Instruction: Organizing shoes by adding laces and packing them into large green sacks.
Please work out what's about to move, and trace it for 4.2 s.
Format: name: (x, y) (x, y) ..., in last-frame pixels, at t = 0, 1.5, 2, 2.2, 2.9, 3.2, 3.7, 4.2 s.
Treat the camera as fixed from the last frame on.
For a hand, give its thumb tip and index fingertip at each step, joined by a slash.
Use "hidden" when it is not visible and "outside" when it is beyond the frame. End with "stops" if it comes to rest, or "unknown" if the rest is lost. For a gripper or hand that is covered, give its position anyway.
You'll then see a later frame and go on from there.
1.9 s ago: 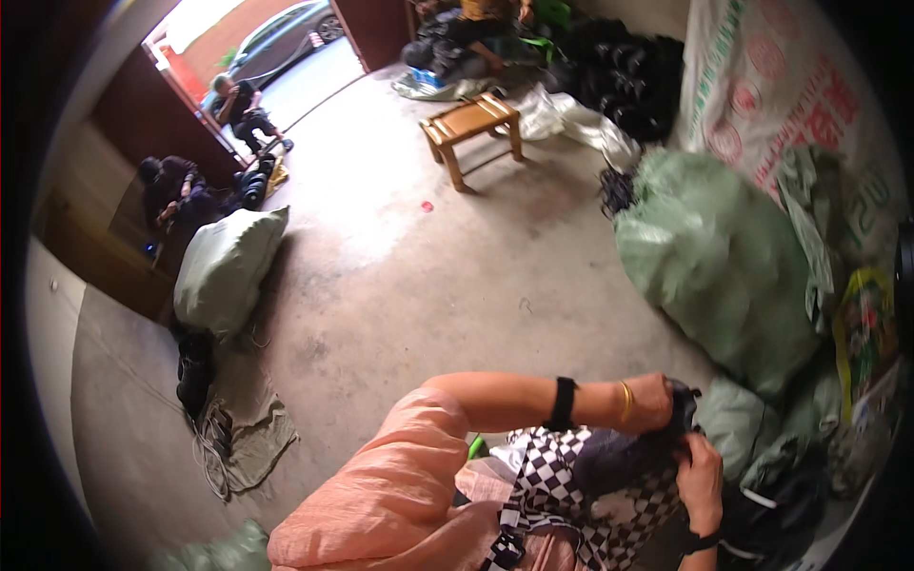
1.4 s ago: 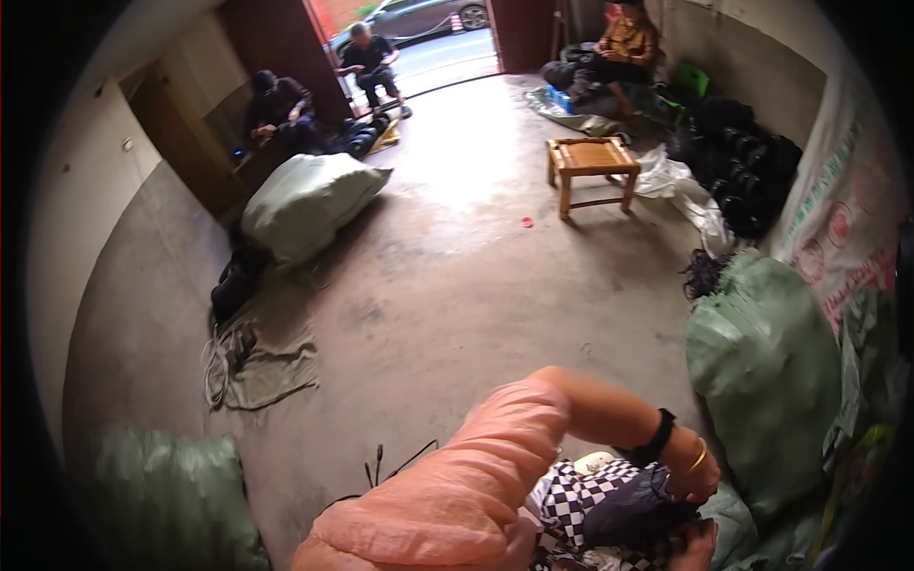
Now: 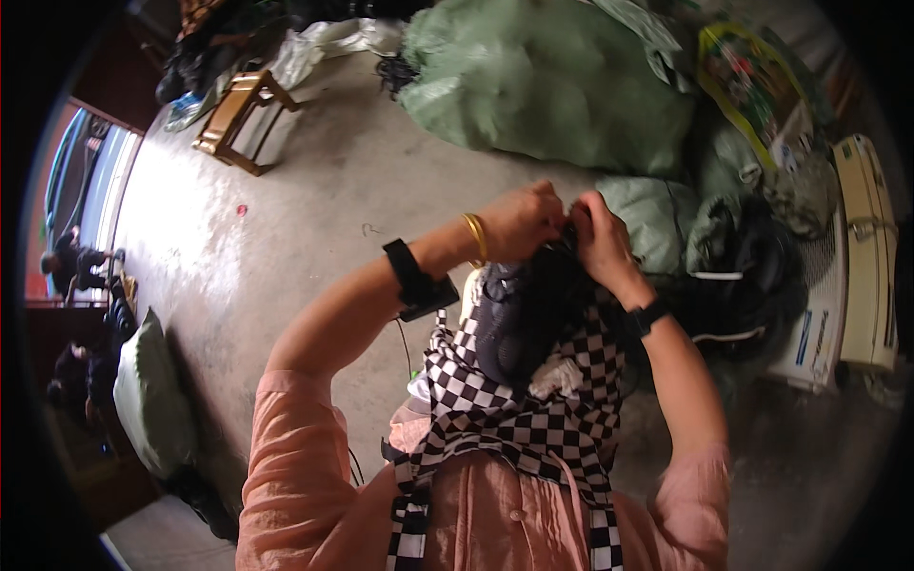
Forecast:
left hand: (555, 237)/(557, 228) (514, 246)/(535, 250) (517, 244)/(539, 236) (501, 239)/(520, 229) (486, 273)/(485, 254) (501, 281)/(502, 259) (489, 285)/(489, 254) (506, 282)/(518, 276)
right hand: (575, 210)/(580, 207) (613, 264)/(608, 262) (613, 264)/(609, 262) (611, 264)/(607, 262) (577, 303)/(586, 291) (587, 311)/(585, 287) (584, 314)/(567, 284) (587, 305)/(577, 282)

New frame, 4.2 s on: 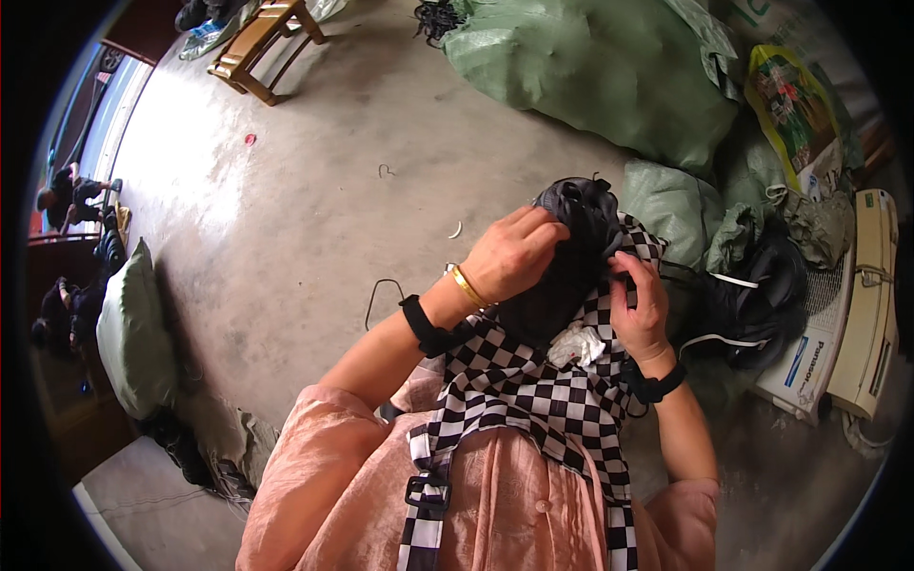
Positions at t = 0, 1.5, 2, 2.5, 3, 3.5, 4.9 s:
black laced shoe upper: (566, 260) (543, 254) stops
left hand: (545, 241)/(562, 236) (427, 221)/(445, 203) (442, 222)/(451, 212) (451, 229)/(461, 221) (448, 231)/(475, 226) (464, 236)/(495, 236) (403, 227)/(420, 220)
right hand: (620, 280)/(620, 254) (639, 305)/(644, 281) (642, 304)/(647, 281) (643, 305)/(647, 281) (640, 304)/(645, 281) (641, 303)/(645, 281) (592, 351)/(595, 336)

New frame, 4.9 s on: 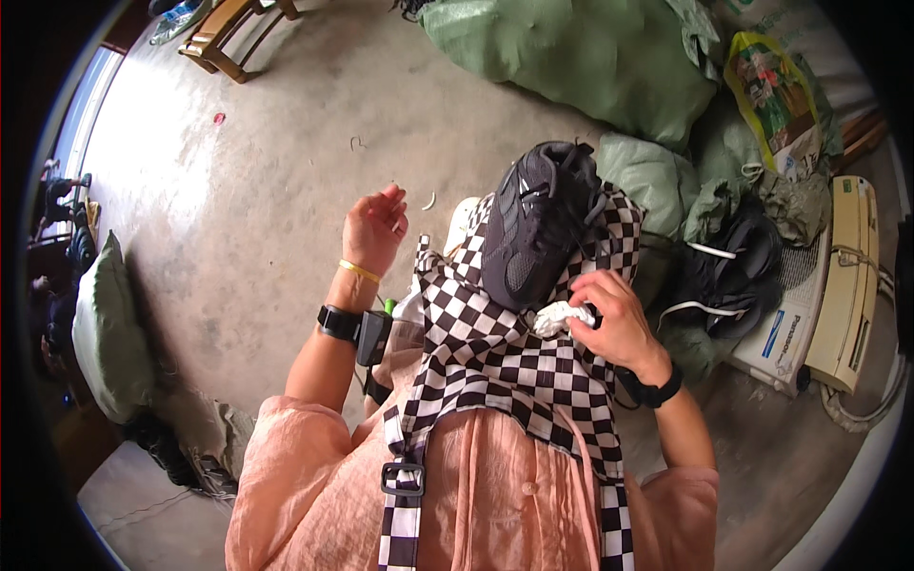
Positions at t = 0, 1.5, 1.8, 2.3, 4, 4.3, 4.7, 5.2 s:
crumpled white tissue: (563, 318) (495, 274) (498, 268) (495, 270) (522, 284) (511, 266) (468, 194) (468, 219)
left hand: (377, 198)/(394, 190) (377, 431)/(395, 416) (382, 412)/(396, 393) (374, 392)/(372, 378) (441, 393)/(440, 383) (389, 292)/(394, 281) (379, 187)/(412, 165) (419, 192)/(451, 179)
right hand: (575, 317)/(578, 301) (511, 279)/(500, 251) (515, 266)/(503, 240) (511, 267)/(498, 243) (533, 288)/(528, 263) (524, 272)/(515, 244) (474, 205)/(462, 177) (475, 224)/(454, 181)

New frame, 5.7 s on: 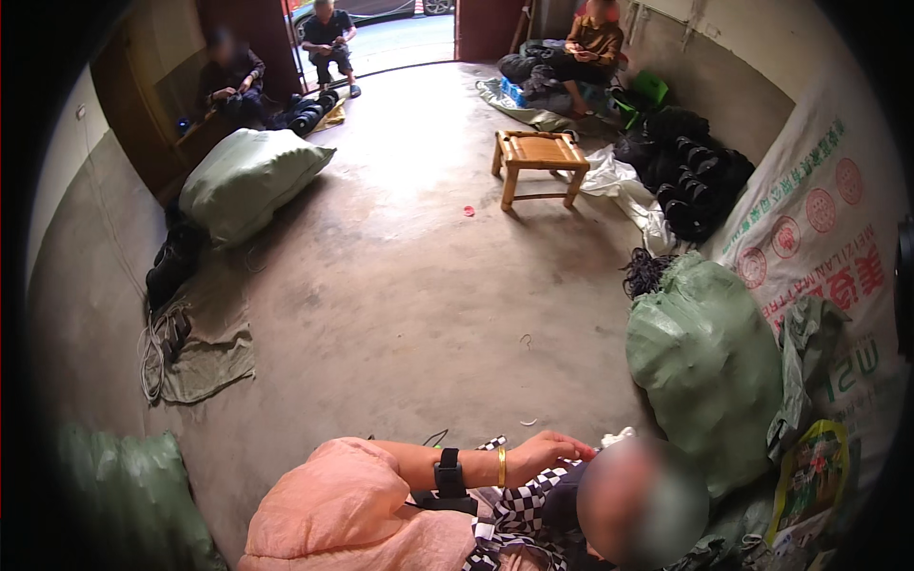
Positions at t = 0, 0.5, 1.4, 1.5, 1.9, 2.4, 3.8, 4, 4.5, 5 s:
black laced shoe upper: (566, 500) (566, 500) (566, 500) (566, 500) (566, 500) (618, 501) (808, 439) (802, 410) (807, 471) (721, 465)
black laced shoe upper: hidden hidden hidden hidden hidden hidden (684, 430) (684, 430) (638, 425) (702, 416)
crumpled white tissue: (617, 438) (588, 463) (616, 503) (634, 521) (593, 546) (568, 553) stops
left hand: (578, 451)/(592, 456) (576, 468)/(584, 472) (571, 491)/(592, 483) (574, 482)/(592, 477) (579, 469)/(591, 462) (627, 478)/(631, 465) (566, 430)/(562, 433) (589, 420)/(586, 425) (660, 426)/(646, 427) (683, 389)/(690, 395)
right hand: (610, 467)/(623, 453) (580, 487)/(581, 473) (605, 524)/(607, 514) (624, 536)/(634, 527) (596, 551)/(605, 539) (650, 508)/(648, 509) (792, 489)/(792, 478) (806, 467)/(805, 454) (771, 511)/(791, 494) (736, 499)/(744, 485)

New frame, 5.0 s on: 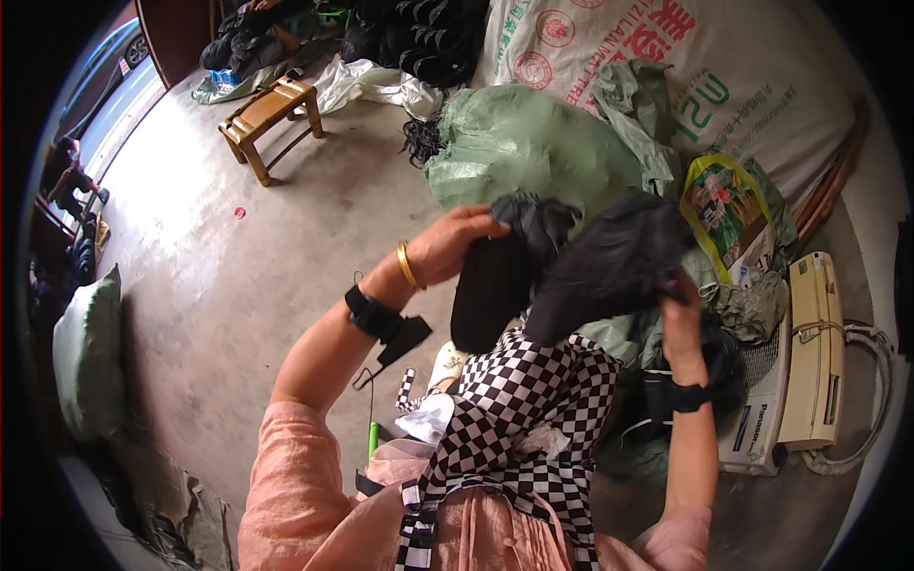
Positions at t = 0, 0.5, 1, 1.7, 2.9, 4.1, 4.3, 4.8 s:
black laced shoe upper: (610, 267) (497, 331) (375, 274) (395, 356) stops
black laced shoe upper: (503, 268) (482, 317) (373, 284) (397, 360) stops
left hand: (502, 227)/(517, 226) (497, 278)/(512, 285) (404, 273)/(397, 261) (392, 354)/(385, 354) (360, 440)/(357, 443) (472, 498)/(498, 456) (464, 497)/(493, 464) (451, 476)/(457, 470)
right hand: (656, 287)/(654, 268) (546, 321)/(562, 316) (563, 407)/(565, 405) (561, 418)/(564, 414) (518, 470)/(505, 452) (554, 486)/(547, 485) (529, 450)/(514, 434) (483, 468)/(471, 465)

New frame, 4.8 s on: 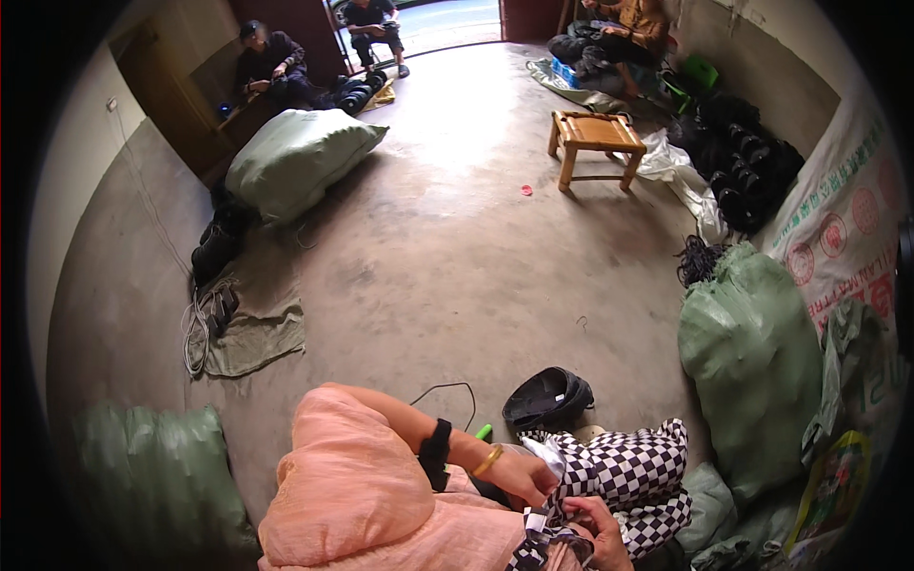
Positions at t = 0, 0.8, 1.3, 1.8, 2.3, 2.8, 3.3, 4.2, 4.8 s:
left hand: (540, 510)/(543, 510) (560, 527)/(556, 518) (568, 506)/(570, 498) (597, 478)/(609, 462) (549, 446)/(554, 444) (641, 481)/(678, 454) (629, 456)/(644, 429) (565, 410)/(578, 407) (575, 409)/(565, 411)
right hand: (569, 524)/(564, 514) (574, 550)/(567, 538) (577, 547)/(571, 544) (649, 520)/(654, 512) (633, 533)/(645, 526) (649, 527)/(667, 522) outside outside outside

